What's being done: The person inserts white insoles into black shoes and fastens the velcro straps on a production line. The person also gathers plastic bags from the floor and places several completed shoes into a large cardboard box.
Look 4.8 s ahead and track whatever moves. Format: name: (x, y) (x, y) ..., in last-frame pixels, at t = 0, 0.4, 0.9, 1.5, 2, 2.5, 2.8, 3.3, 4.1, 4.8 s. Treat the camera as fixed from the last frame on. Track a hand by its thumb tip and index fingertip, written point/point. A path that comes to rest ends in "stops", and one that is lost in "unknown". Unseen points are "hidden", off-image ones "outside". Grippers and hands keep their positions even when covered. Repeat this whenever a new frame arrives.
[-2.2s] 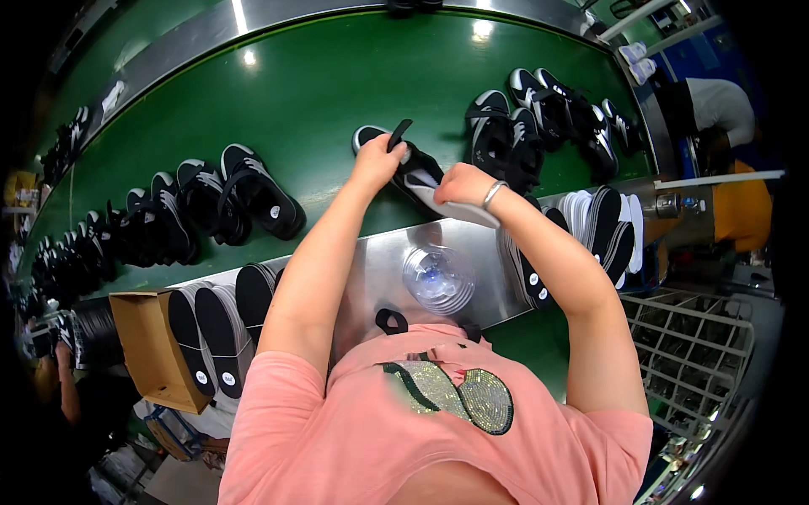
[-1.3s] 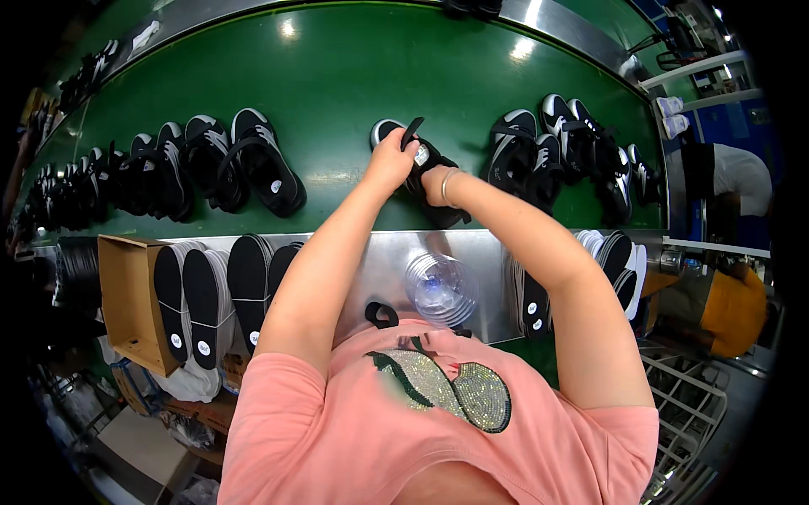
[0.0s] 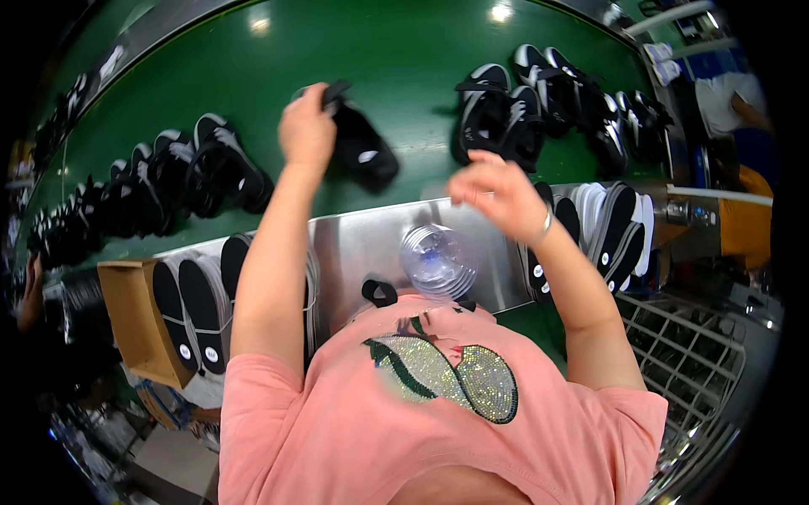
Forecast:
black velcro sneaker: (353, 136) (317, 139) stops
black velcro sneaker: (482, 112) (487, 109) (445, 123) (430, 129) (419, 137) (417, 139) (413, 139) (407, 138) (409, 143) (348, 133)
black velcro sneaker: (522, 128) (522, 128) (492, 130) (477, 121) (477, 121) (477, 121) (477, 121) (477, 121) (477, 121) (477, 134)
black and white insole: (359, 148) (320, 148) (320, 148) (320, 148) (320, 148) (320, 148) (320, 148) (320, 148) (320, 148) hidden
black and white insole: hidden hidden hidden (630, 214) (467, 157) (436, 156) (427, 157) (418, 154) (424, 164) (354, 145)
left hand: (324, 104)/(325, 88) (466, 157)/(478, 134) (451, 169)/(446, 152) (443, 119)/(439, 106) (422, 104)/(417, 117) (414, 110)/(413, 110) (415, 112)/(414, 111) (407, 107)/(404, 109) (406, 108)/(405, 110) (477, 148)/(473, 93)
right hand: (456, 197)/(450, 197) (477, 239)/(473, 228) (495, 182)/(506, 165) (618, 214)/(628, 223) (463, 172)/(459, 166) (459, 183)/(461, 170) (431, 163)/(431, 162) (432, 169)/(431, 166) (419, 135)/(418, 143) (513, 168)/(508, 153)

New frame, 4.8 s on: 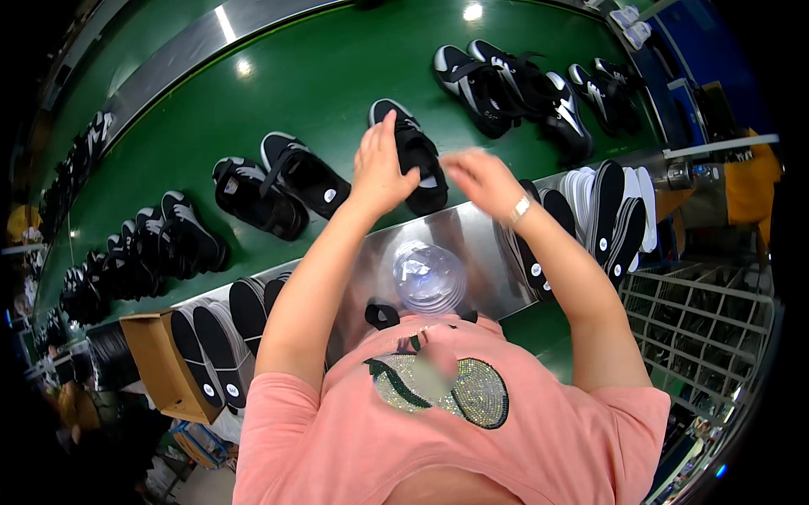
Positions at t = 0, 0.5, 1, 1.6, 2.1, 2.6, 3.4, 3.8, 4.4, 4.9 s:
black velcro sneaker: (412, 154) (414, 151) (427, 152) (421, 159) (423, 157) (426, 155) (422, 155) (421, 156) (377, 148) (372, 143)
black velcro sneaker: (473, 91) (473, 91) (473, 91) (473, 91) (473, 91) (473, 91) (473, 91) (473, 91) (473, 91) (457, 92)
black velcro sneaker: (564, 117) (564, 117) (564, 117) (564, 117) (564, 117) (564, 117) (564, 117) (564, 117) (564, 117) (550, 108)
black and white insole: hidden hidden (630, 233) (518, 200) (479, 172) (452, 164) (439, 168) (437, 165) (386, 158) (383, 152)
left hand: (411, 169)/(391, 116) (410, 171)/(398, 127) (413, 144)/(412, 126) (412, 131)/(405, 127) (419, 137)/(416, 128) (418, 131)/(412, 124) (412, 132)/(407, 127) (413, 132)/(407, 128) (354, 119)/(350, 99) (480, 149)/(479, 124)
right hand: (450, 181)/(444, 166) (429, 129)/(434, 146) (621, 232)/(637, 238) (502, 187)/(503, 197) (464, 177)/(467, 173) (480, 180)/(480, 171) (453, 178)/(451, 174) (450, 185)/(451, 176) (493, 244)/(483, 238) (555, 143)/(569, 116)

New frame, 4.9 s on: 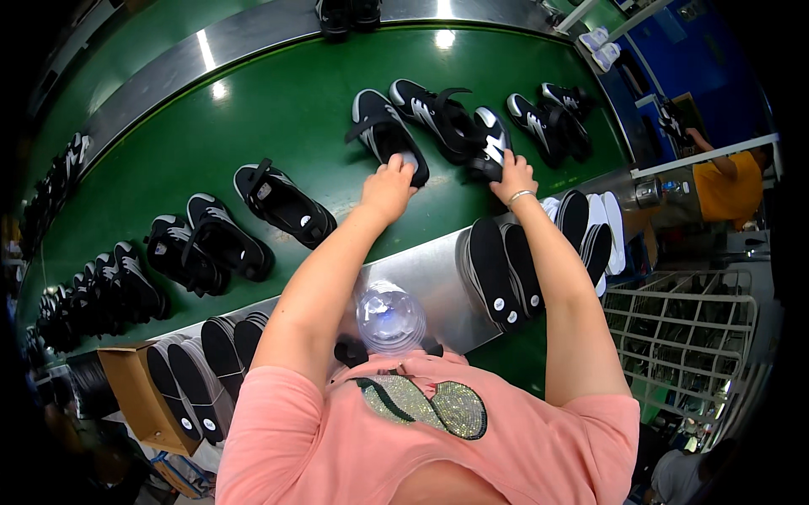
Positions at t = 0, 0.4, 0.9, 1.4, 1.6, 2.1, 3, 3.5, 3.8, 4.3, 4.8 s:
black velcro sneaker: (387, 136) (375, 177) (373, 180) (382, 195) (381, 196) (376, 199) (368, 197) (369, 199) (371, 199) (369, 203) (335, 197)
black velcro sneaker: (436, 119) (436, 119) (422, 169) stops
black and white insole: hidden hidden hidden (577, 225) (577, 221) (436, 217) (385, 209) (381, 212) (385, 209) (385, 220) (345, 209)
left hand: (410, 195)/(409, 169) (379, 205)/(365, 187) (378, 192)/(384, 174) (375, 159)/(375, 165) (374, 159)/(374, 164) (367, 162)/(358, 169) (365, 171)/(357, 178) (360, 173)/(360, 173) (363, 167)/(363, 172) (364, 177)/(362, 176) (363, 156)/(355, 124)
right hand: (495, 181)/(512, 151) (499, 130)/(500, 118) (440, 215)/(445, 204) (565, 236)/(578, 229) (564, 235)/(580, 232) (465, 239)/(468, 237) (388, 221)/(385, 219) (392, 225)/(390, 220) (403, 247)/(402, 242) (375, 194)/(376, 205) (454, 299)/(444, 294)

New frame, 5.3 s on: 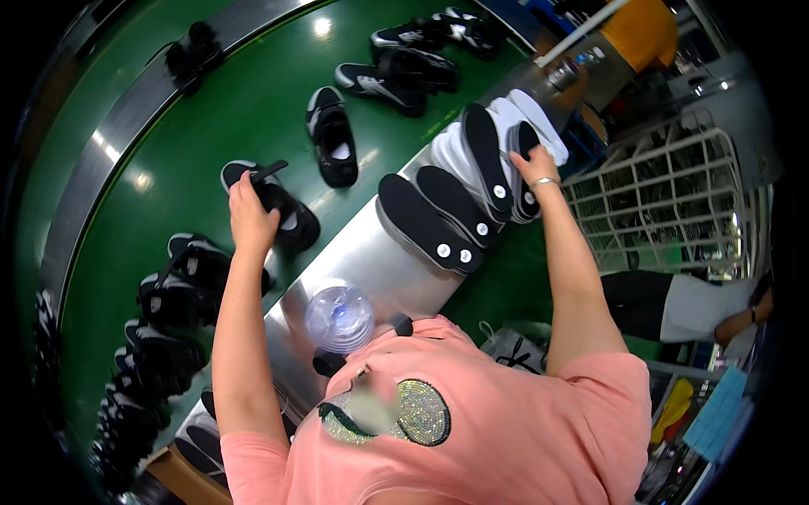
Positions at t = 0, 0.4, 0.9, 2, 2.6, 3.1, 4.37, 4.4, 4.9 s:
black velcro sneaker: (273, 205) (273, 216) (263, 219) (262, 229) (263, 226) (269, 227) (222, 226) stops
black velcro sneaker: (332, 136) (332, 136) (332, 136) (332, 136) (332, 136) (332, 136) (312, 175) (312, 174) (306, 179)
black velcro sneaker: (380, 88) (380, 88) (380, 88) (380, 88) (380, 88) (380, 88) (338, 132) stops
black and white insole: (527, 158) (532, 125) (290, 237) (282, 232) (281, 230) (282, 229) (232, 233) stops
left hand: (275, 207)/(252, 172) (262, 194)/(253, 190) (248, 198)/(248, 204) (243, 208)/(243, 209) (243, 206)/(244, 206) (241, 208)/(240, 207) (301, 186)/(285, 182) (301, 185)/(289, 183) (259, 159)/(273, 166)
right hand: (513, 156)/(529, 153) (521, 139)/(535, 138) (290, 229)/(291, 218) (297, 236)/(297, 229) (313, 245)/(316, 235) (272, 214)/(280, 222) (366, 184)/(363, 157) (362, 193)/(359, 167) (349, 208)/(346, 205)

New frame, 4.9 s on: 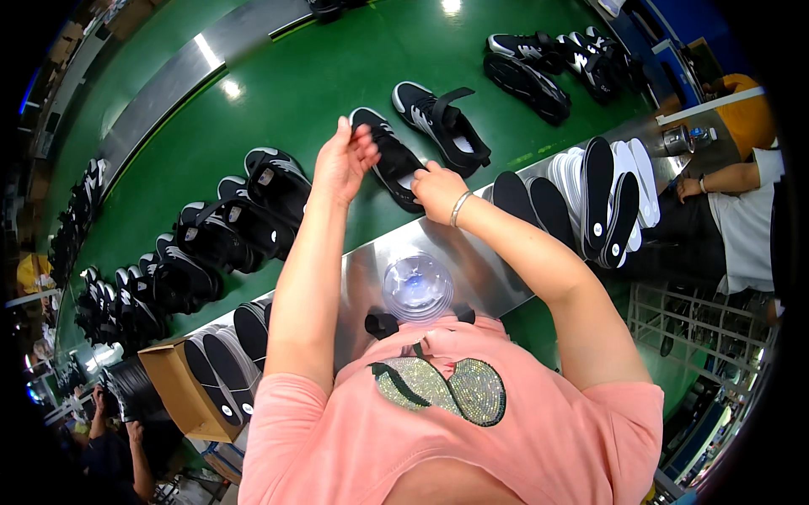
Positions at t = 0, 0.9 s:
left hand: (349, 124)/(360, 137) (381, 129)/(385, 129)

